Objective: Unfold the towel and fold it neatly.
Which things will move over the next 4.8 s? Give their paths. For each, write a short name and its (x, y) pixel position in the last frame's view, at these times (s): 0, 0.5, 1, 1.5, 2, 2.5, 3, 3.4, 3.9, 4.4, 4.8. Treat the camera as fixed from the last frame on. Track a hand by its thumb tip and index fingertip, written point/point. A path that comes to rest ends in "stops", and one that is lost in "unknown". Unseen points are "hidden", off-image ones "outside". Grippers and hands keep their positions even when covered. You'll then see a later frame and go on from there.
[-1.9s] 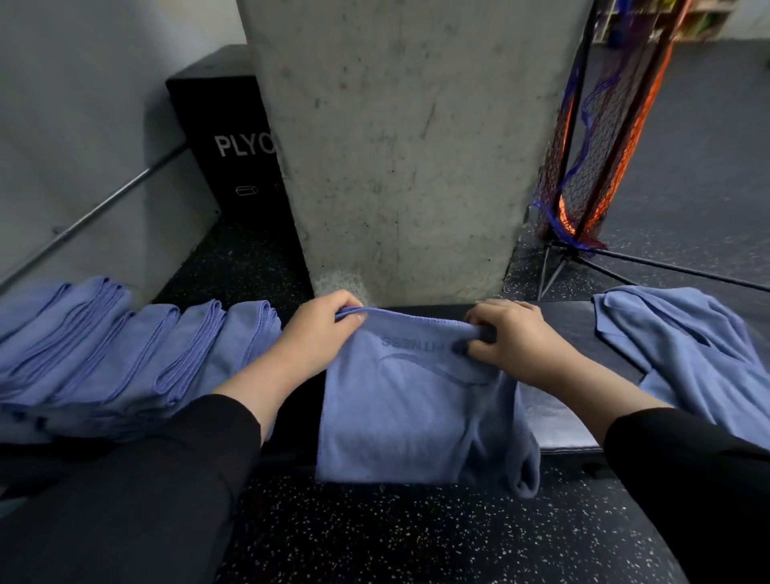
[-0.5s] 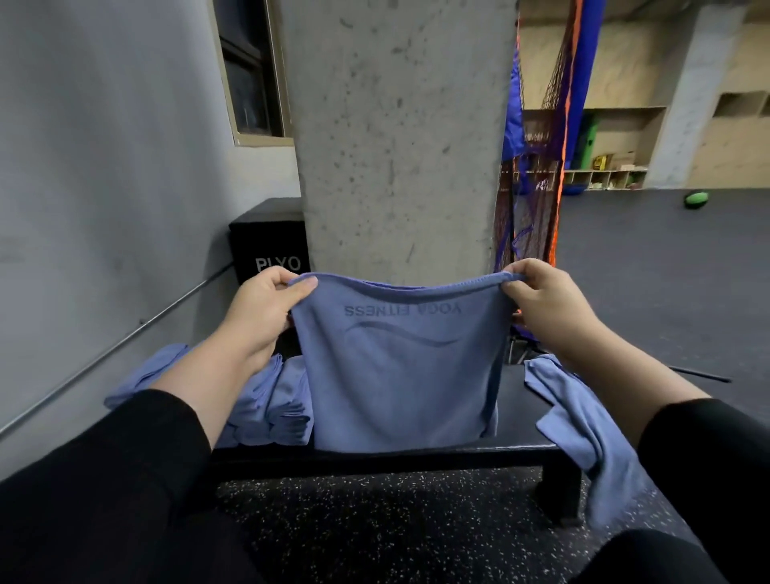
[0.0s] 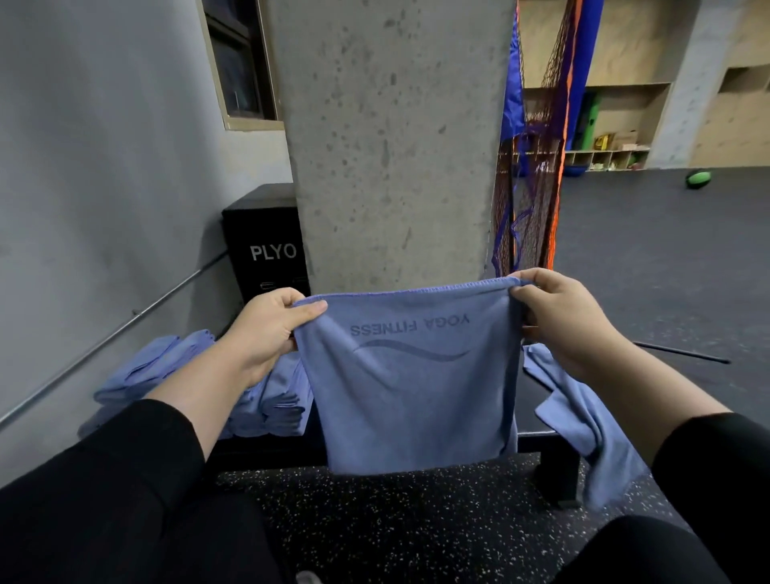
blue Yoga Fitness towel: (415, 378) (408, 386) (406, 396) (407, 392) (410, 397) (411, 397) (409, 398) (411, 398) (411, 399) stops
left hand: (323, 304)/(308, 315) (362, 317)/(354, 310) (397, 428)/(399, 396) (396, 430)/(399, 397) (397, 429)/(400, 397) (394, 421)/(397, 396) (392, 422)/(396, 397) (392, 422)/(396, 396) (391, 422)/(397, 396) (390, 408)/(391, 396) (374, 381)/(367, 370)
right hand: (516, 292)/(501, 289) (460, 319)/(470, 314) (468, 416)/(483, 417) (474, 377)/(469, 381) (467, 407)/(476, 413) (475, 417)/(492, 421) (468, 407)/(474, 398) (492, 418)/(486, 410) (470, 427)/(484, 427) (476, 397)/(481, 399) (455, 367)/(460, 366)

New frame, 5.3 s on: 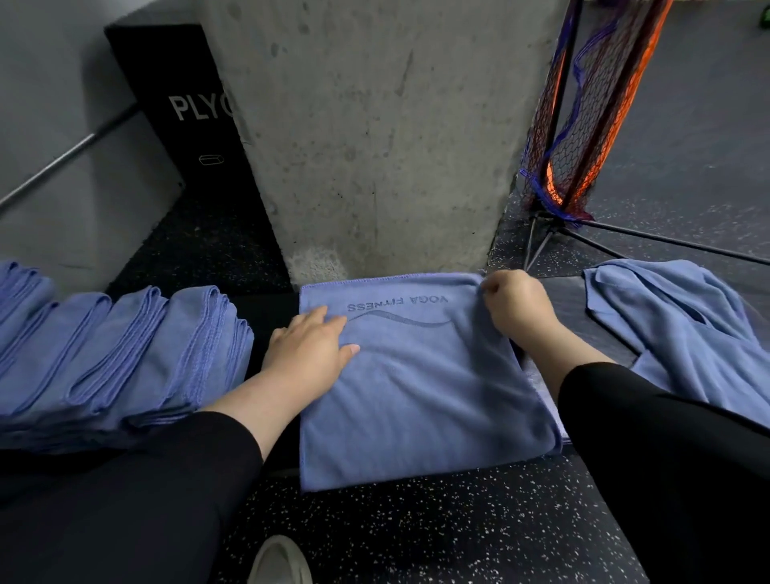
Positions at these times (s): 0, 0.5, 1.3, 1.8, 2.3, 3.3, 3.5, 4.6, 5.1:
blue Yoga Fitness towel: (419, 376) (407, 376) (404, 348) (402, 335) (406, 333) (414, 369) (410, 355) (406, 364) (400, 357)
left hand: (357, 343)/(342, 316) (390, 401)/(385, 352) (387, 387)/(390, 355) (405, 384)/(400, 378) (317, 356)/(317, 373) (282, 328)/(295, 338) (287, 311)/(297, 316) (342, 375)/(357, 378) (347, 411)/(361, 372)
right hand: (493, 293)/(479, 296) (431, 386)/(434, 359) (430, 366)/(437, 364) (458, 359)/(470, 367) (512, 382)/(508, 373) (519, 318)/(530, 339) (503, 300)/(519, 320) (404, 336)/(404, 330) (408, 334)/(401, 329)

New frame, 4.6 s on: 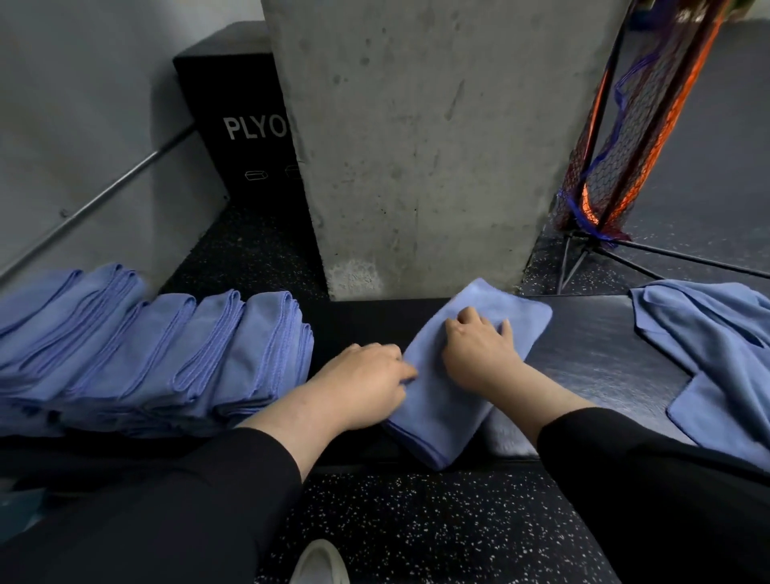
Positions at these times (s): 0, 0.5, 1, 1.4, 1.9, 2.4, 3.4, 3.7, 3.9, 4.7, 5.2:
blue Yoga Fitness towel: (457, 373) (454, 366) (460, 369) (469, 355) (468, 398) (452, 377) (459, 376) (456, 378) (461, 387) (454, 368) (440, 346)
left hand: (399, 380)/(411, 384) (404, 415)/(414, 379) (432, 428)/(426, 419) (427, 409)/(417, 409) (430, 377)/(433, 382) (408, 317)/(400, 308) (457, 383)/(448, 360) (426, 405)/(422, 388) (433, 401)/(408, 403) (440, 397)/(423, 336) (435, 368)/(417, 322)
right hand: (454, 346)/(452, 341) (462, 344)/(454, 339) (495, 457)/(481, 419) (501, 388)/(520, 400) (504, 394)/(496, 391) (482, 350)/(507, 360) (490, 418)/(481, 381) (493, 407)/(502, 396) (492, 419)/(503, 395) (485, 394)/(479, 346) (459, 272)/(445, 292)

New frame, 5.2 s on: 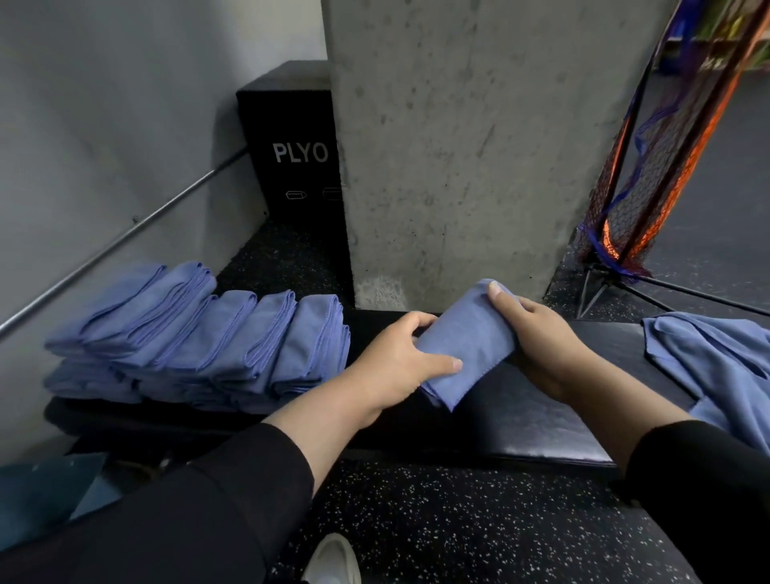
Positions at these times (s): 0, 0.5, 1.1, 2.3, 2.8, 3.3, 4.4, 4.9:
blue Yoga Fitness towel: (467, 343) (346, 314) (187, 295) (218, 323) stops
blue Yoga Fitness towel: (719, 367) (719, 367) (719, 367) (719, 367) outside (762, 402) (740, 332) (555, 330)
left hand: (460, 364)/(447, 325) (319, 323)/(311, 300) (138, 322)/(136, 302) (471, 325)/(474, 326) (572, 379)/(566, 377) (578, 366)/(573, 362) (579, 366)/(567, 337) (507, 357)/(519, 372)
right hand: (485, 285)/(471, 303) (368, 275)/(363, 285) (211, 259)/(221, 271) (547, 354)/(549, 349) (730, 424)/(752, 425) (739, 357)/(750, 371) outside (587, 248)/(569, 257)

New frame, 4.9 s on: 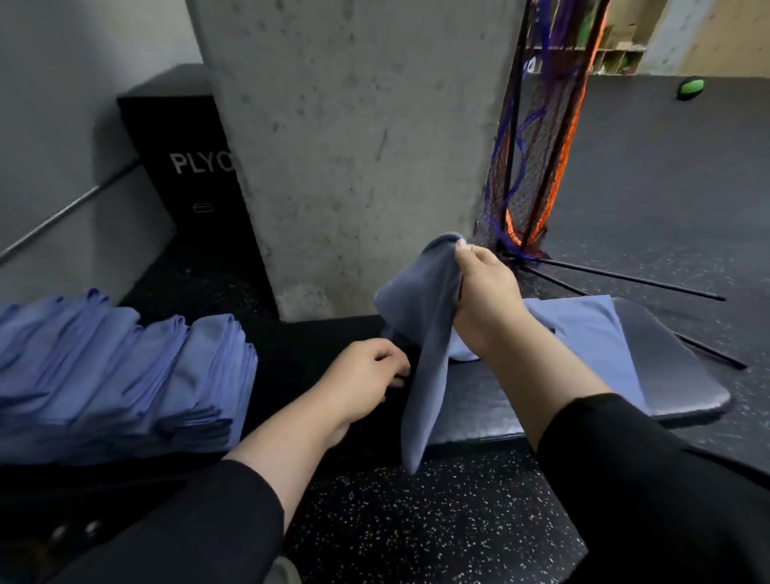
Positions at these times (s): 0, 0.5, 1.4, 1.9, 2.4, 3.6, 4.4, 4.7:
blue Yoga Fitness towel: (427, 325) (401, 338) (358, 339) (361, 341) (351, 305) (359, 261) (373, 269) (381, 299)
left hand: (401, 355)/(412, 367) (406, 346)/(410, 364) (343, 280)/(329, 291) (351, 305)/(357, 318) (275, 254)/(265, 287) (272, 242)/(292, 240) (276, 250)/(300, 256) (290, 274)/(286, 296)
right hand: (459, 243)/(444, 253) (430, 262)/(423, 264) (382, 309)/(399, 332) (369, 318)/(385, 325) (455, 292)/(451, 290) (450, 247)/(434, 254) (478, 253)/(465, 249) (478, 298)/(490, 314)

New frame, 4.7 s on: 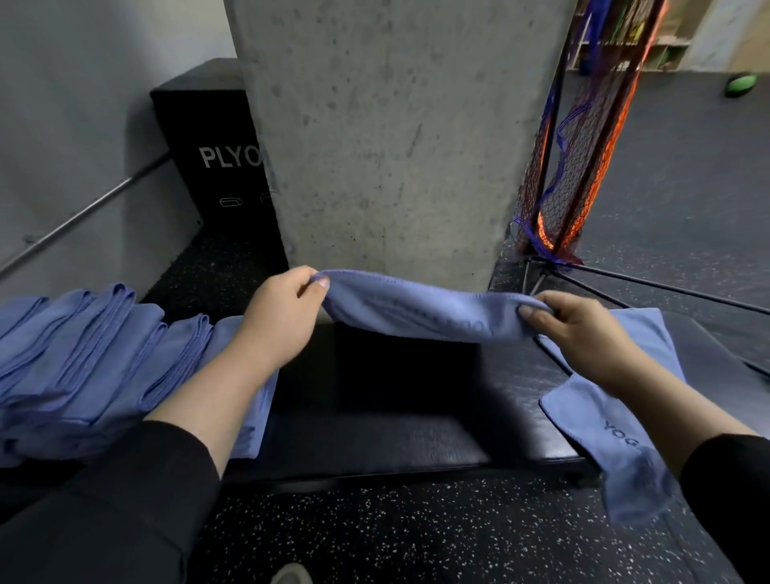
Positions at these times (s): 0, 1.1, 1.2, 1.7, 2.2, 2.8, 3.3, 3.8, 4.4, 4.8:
blue Yoga Fitness towel: (423, 311) (442, 388) (437, 385) (436, 418) (440, 406) (432, 420) (437, 427) (431, 418) (426, 425) (426, 428)
left hand: (320, 276)/(314, 299) (336, 332)/(335, 355) (340, 327)/(336, 353) (357, 370)/(346, 391) (342, 332)/(351, 349) (356, 351)/(349, 367) (336, 339)/(339, 354) (349, 340)/(346, 357) (331, 334)/(330, 347) (346, 349)/(359, 324)
right hand: (522, 309)/(536, 328) (517, 331)/(532, 355) (507, 329)/(516, 349) (497, 374)/(509, 391) (511, 339)/(511, 348) (491, 354)/(502, 372) (527, 347)/(534, 359) (490, 342)/(498, 354) (500, 331)/(505, 343) (463, 363)/(458, 331)

